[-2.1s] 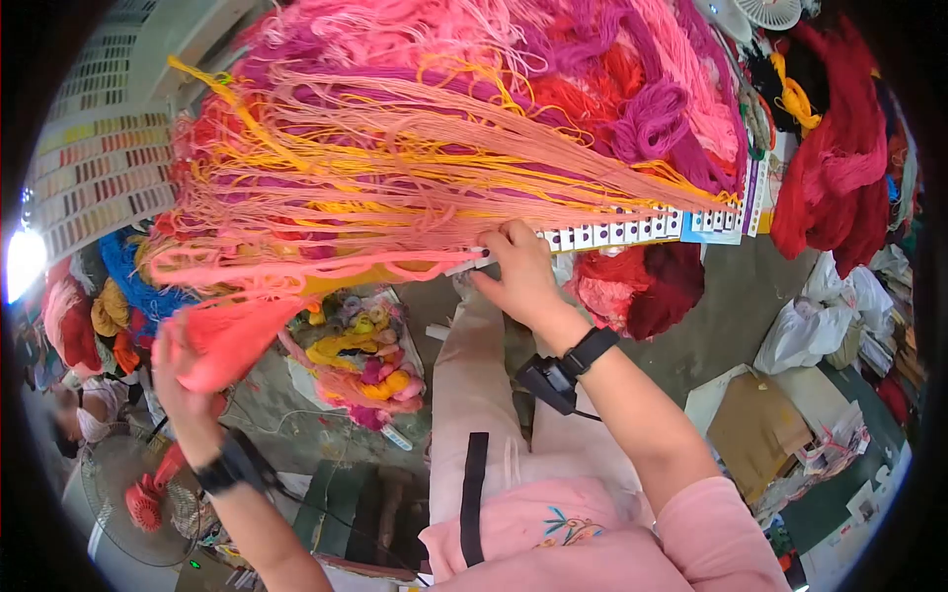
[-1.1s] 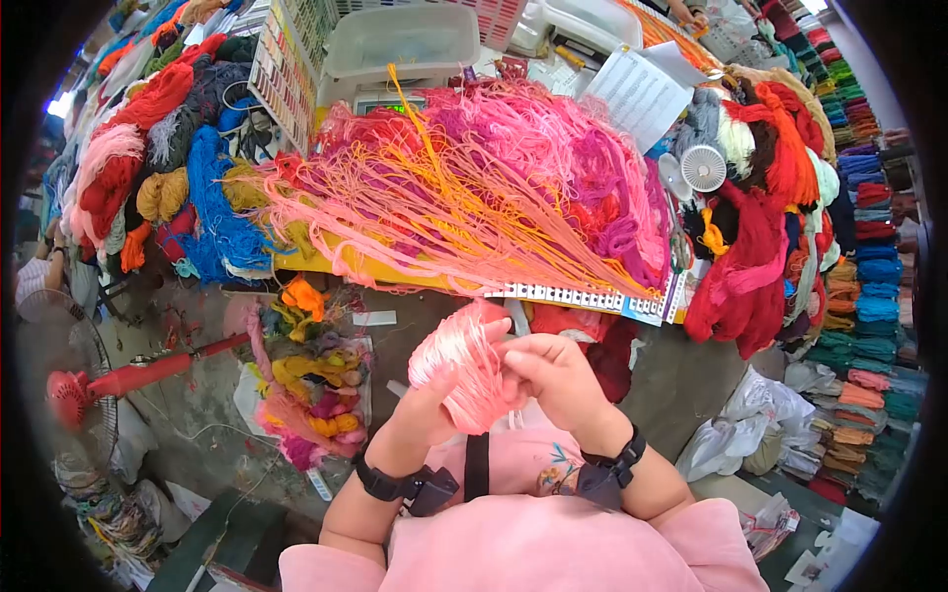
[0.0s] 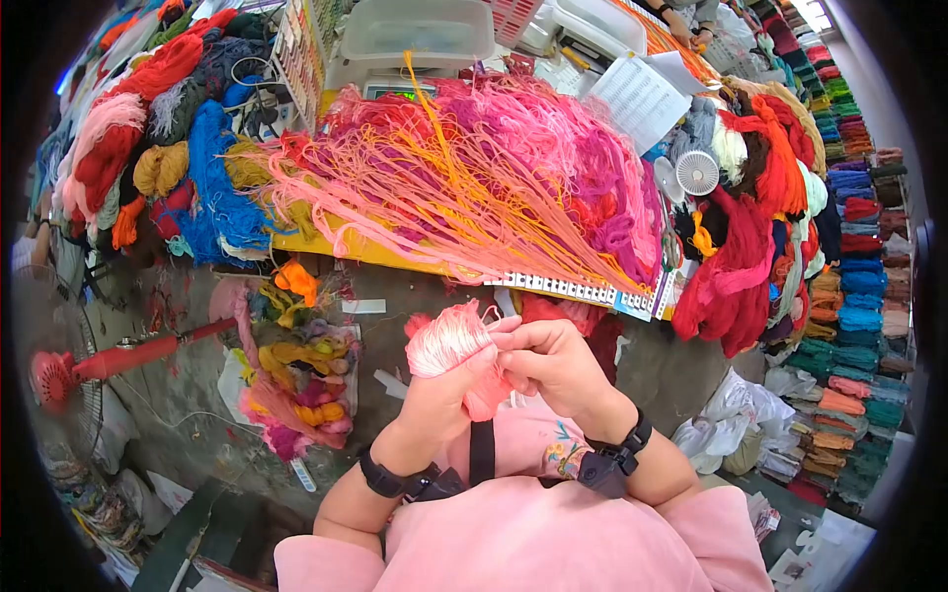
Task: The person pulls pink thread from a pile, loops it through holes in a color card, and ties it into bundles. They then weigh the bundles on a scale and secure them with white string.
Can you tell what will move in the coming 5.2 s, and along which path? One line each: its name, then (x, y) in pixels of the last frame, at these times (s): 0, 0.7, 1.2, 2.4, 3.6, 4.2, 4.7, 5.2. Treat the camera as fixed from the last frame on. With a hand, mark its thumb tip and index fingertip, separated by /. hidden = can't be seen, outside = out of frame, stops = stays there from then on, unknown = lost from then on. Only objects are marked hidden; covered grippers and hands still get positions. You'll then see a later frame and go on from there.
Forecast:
coral pink thread skein: (456, 352) (450, 342) (465, 358) (457, 366) (418, 271) (499, 272) (488, 265) (507, 267)
pink thread strand bundle: hidden (506, 327) (505, 331) (515, 349) (650, 227) (595, 289) (588, 292) (584, 293)
white punched color card: (551, 286) (551, 286) (551, 286) (551, 286) (551, 286) (571, 283) (570, 283) (577, 278)
left hand: (486, 350)/(504, 317) (477, 337)/(506, 326) (472, 342)/(512, 324) (478, 368)/(493, 359) (435, 260)/(443, 261) (518, 279)/(520, 283) (505, 272)/(502, 277) (523, 280)/(521, 283)
right hand: (503, 354)/(490, 349) (542, 346)/(529, 343) (513, 365)/(503, 362) (549, 389)/(542, 390) (625, 240)/(620, 238) (528, 296)/(531, 276) (533, 290)/(532, 278) (536, 277)/(541, 269)

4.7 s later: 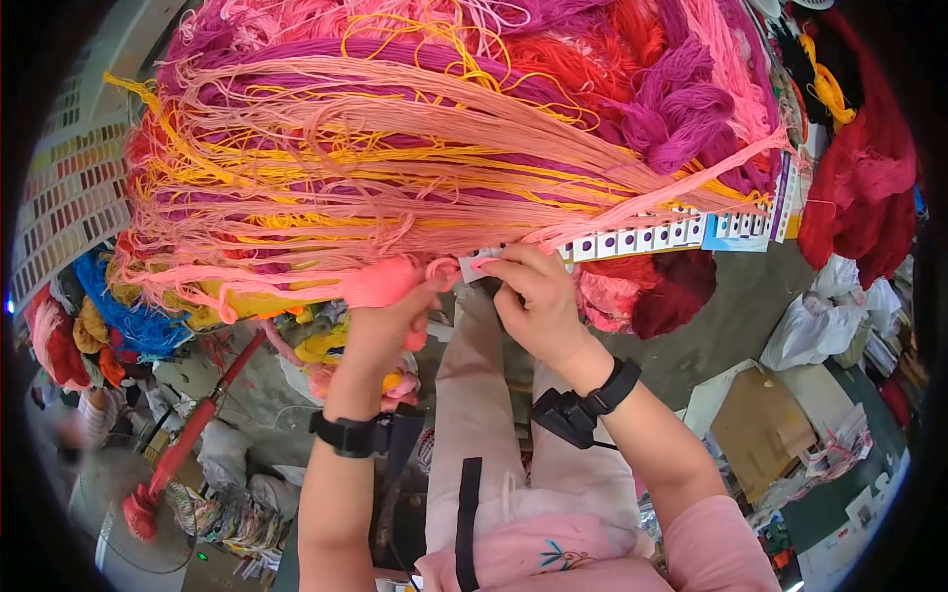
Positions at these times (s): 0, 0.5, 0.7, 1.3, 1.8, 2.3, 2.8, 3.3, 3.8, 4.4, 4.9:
coral pink thread skein: (385, 283) (425, 268) (341, 337) (264, 366) (365, 282) (246, 586) outside outside outside outside outside
pink thread strand bundle: (652, 200) (645, 206) (560, 228) (275, 257) (275, 257) (275, 257) (275, 257) (275, 257) (275, 257) hidden hidden
white punched color card: (592, 244) (603, 244) (603, 243) (579, 245) (583, 245) (566, 246) stops
left hand: (428, 279)/(428, 288) (468, 286)/(474, 284) (290, 279)/(302, 266) (266, 346)/(280, 324) (398, 285)/(395, 279) outside/(289, 573) outside outside outside outside outside
right hand: (507, 289)/(493, 269) (494, 274)/(501, 250) (475, 289)/(482, 258) (465, 292)/(475, 256) (474, 296)/(478, 256) (364, 571)/(359, 559) outside outside outside outside outside

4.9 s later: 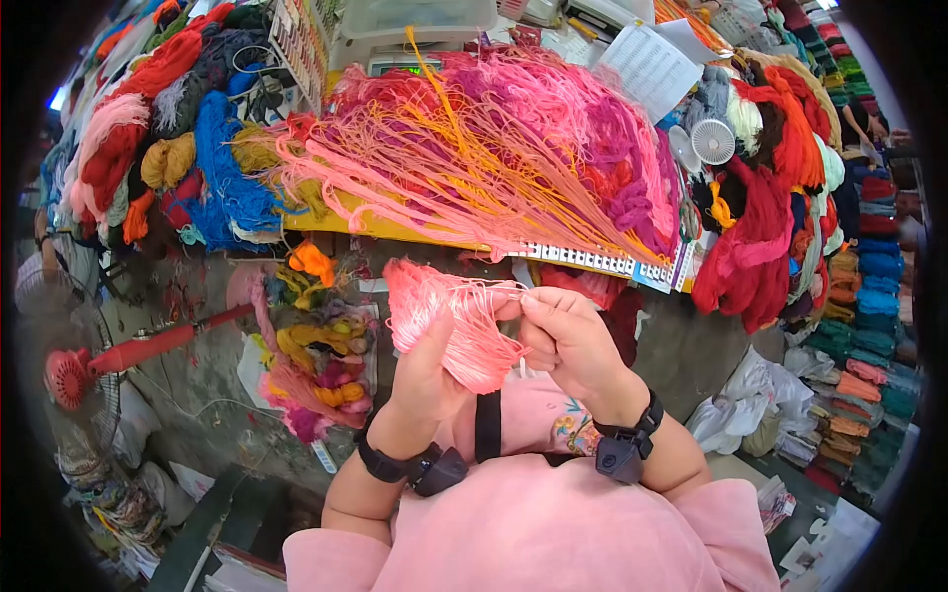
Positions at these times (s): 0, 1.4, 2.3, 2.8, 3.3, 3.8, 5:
coral pink thread skein: (449, 320) (471, 335) (510, 320) (357, 291) (418, 231) (511, 245) (526, 238)
pink thread strand bundle: (501, 290) (520, 318) (555, 360) (601, 237) (696, 190) (625, 250) (618, 254)
white punched color card: (572, 256) (572, 256) (572, 256) (572, 256) (572, 256) (590, 259) (595, 254)
left hand: (445, 304)/(498, 289) (463, 323)/(518, 306) (541, 338)/(540, 350) (271, 293)/(269, 299) (424, 222)/(435, 220) (536, 255)/(534, 257) (532, 243)/(539, 247)
right hand: (527, 302)/(506, 317) (525, 347)/(512, 333) (594, 361)/(588, 363) (734, 213)/(733, 216) (692, 208)/(687, 201) (557, 261)/(559, 247) (562, 251)/(565, 242)

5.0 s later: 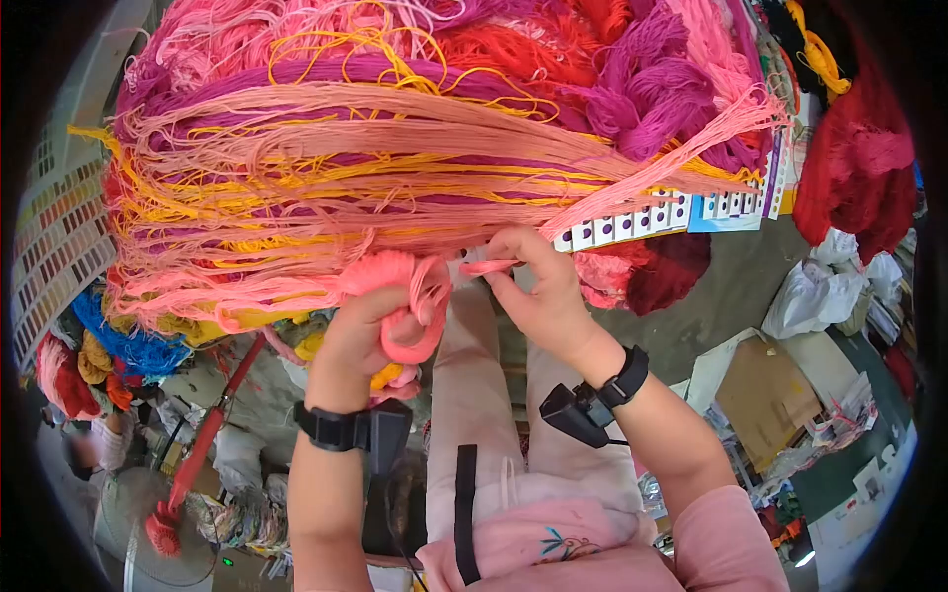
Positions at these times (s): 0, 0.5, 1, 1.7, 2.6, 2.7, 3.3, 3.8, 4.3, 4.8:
coral pink thread skein: (394, 289) (386, 307) (321, 334) (258, 508) outside outside outside outside outside outside
pink thread strand bundle: (652, 175) (640, 185) (529, 230) (243, 286) (243, 286) (243, 286) (243, 286) hidden hidden hidden
white punched color card: (587, 234) (580, 236) (587, 234) (555, 239) stops
left hand: (412, 294)/(436, 285) (401, 316)/(435, 297) (270, 287)/(289, 272) (242, 523)/(287, 467) outside outside outside outside outside outside
right hand: (494, 272)/(494, 250) (494, 277)/(485, 253) (472, 293)/(469, 253) (397, 454)/(397, 440) outside outside outside outside outside outside

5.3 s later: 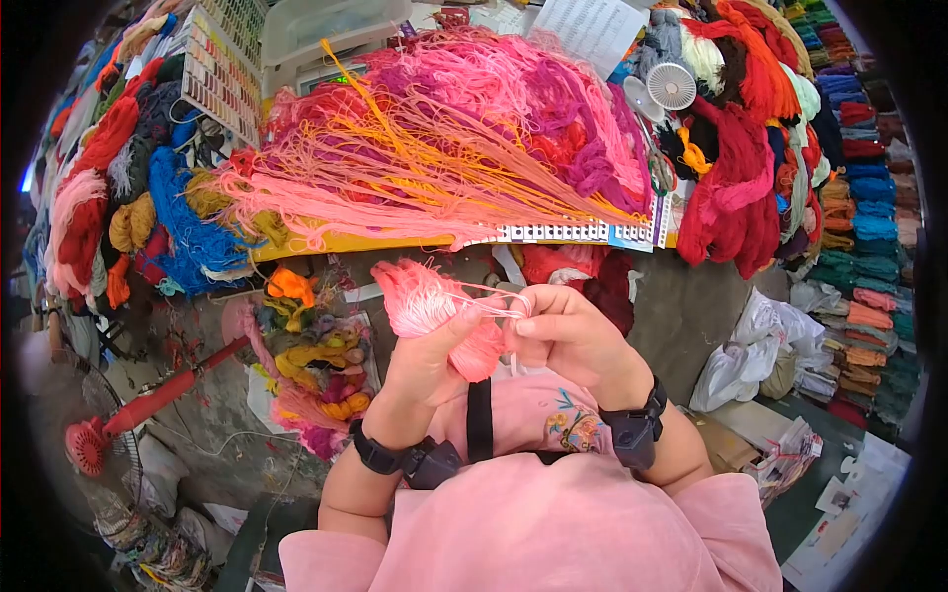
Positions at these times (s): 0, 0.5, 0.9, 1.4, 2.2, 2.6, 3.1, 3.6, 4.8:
coral pink thread skein: (436, 311) (445, 316) (447, 315) (460, 271) (339, 254) (483, 230) (488, 227) (479, 220) (391, 249)
pink thread strand bundle: (498, 300) (501, 296) (506, 296) (530, 316) (706, 209) (596, 224) (590, 231) (586, 236) (363, 224)
white punched color card: (545, 232) (545, 232) (545, 232) (545, 232) (545, 232) (564, 232) (564, 233) (564, 235) (544, 233)
left hand: (469, 308)/(490, 290) (437, 299)/(486, 280) (454, 300)/(490, 274) (489, 289)/(487, 302) (311, 236)/(320, 229) (515, 236)/(515, 240) (516, 232)/(518, 236) (503, 227)/(502, 229) (388, 240)/(401, 242)
right hand: (518, 322)/(510, 316) (494, 319)/(490, 325) (492, 317)/(494, 324) (588, 328)/(586, 336) (748, 160)/(743, 155) (531, 232)/(531, 226) (528, 246)/(526, 229) (531, 244)/(528, 231) (519, 245)/(521, 227)

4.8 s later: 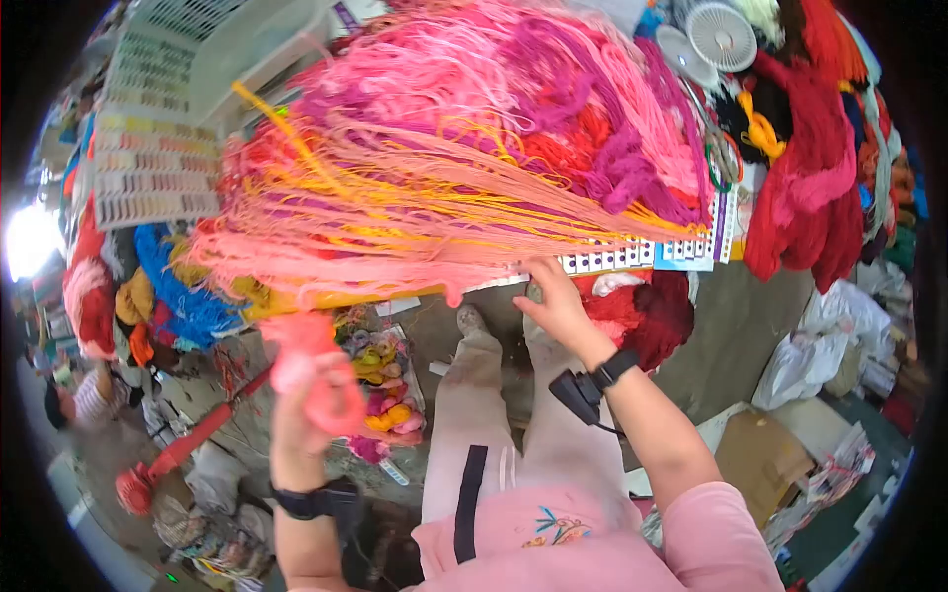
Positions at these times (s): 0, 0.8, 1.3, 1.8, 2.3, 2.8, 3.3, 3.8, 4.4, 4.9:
coral pink thread skein: (314, 370) (331, 510) (286, 504) (287, 513) (289, 506) (295, 505) (310, 522) (301, 502) (344, 333) (407, 294)
pink thread strand bundle: hidden (370, 529) (340, 539) (314, 531) (319, 530) (330, 516) (333, 517) (359, 535) (617, 247) (711, 150)
left hand: (304, 366)/(332, 350) (353, 526)/(361, 479) (332, 540)/(347, 505) (295, 518)/(310, 496) (300, 513)/(318, 496) (286, 516)/(344, 477) (277, 517)/(339, 475) (306, 503)/(331, 501) (256, 360)/(256, 367) (436, 278)/(449, 278)
right hand: (517, 302)/(520, 276) (387, 550)/(378, 550) (347, 564)/(344, 559) (326, 556)/(321, 547) (319, 556)/(317, 540) (320, 543)/(324, 537) (330, 538)/(333, 534) (373, 574)/(372, 562) (814, 192)/(813, 199) (646, 218)/(641, 214)

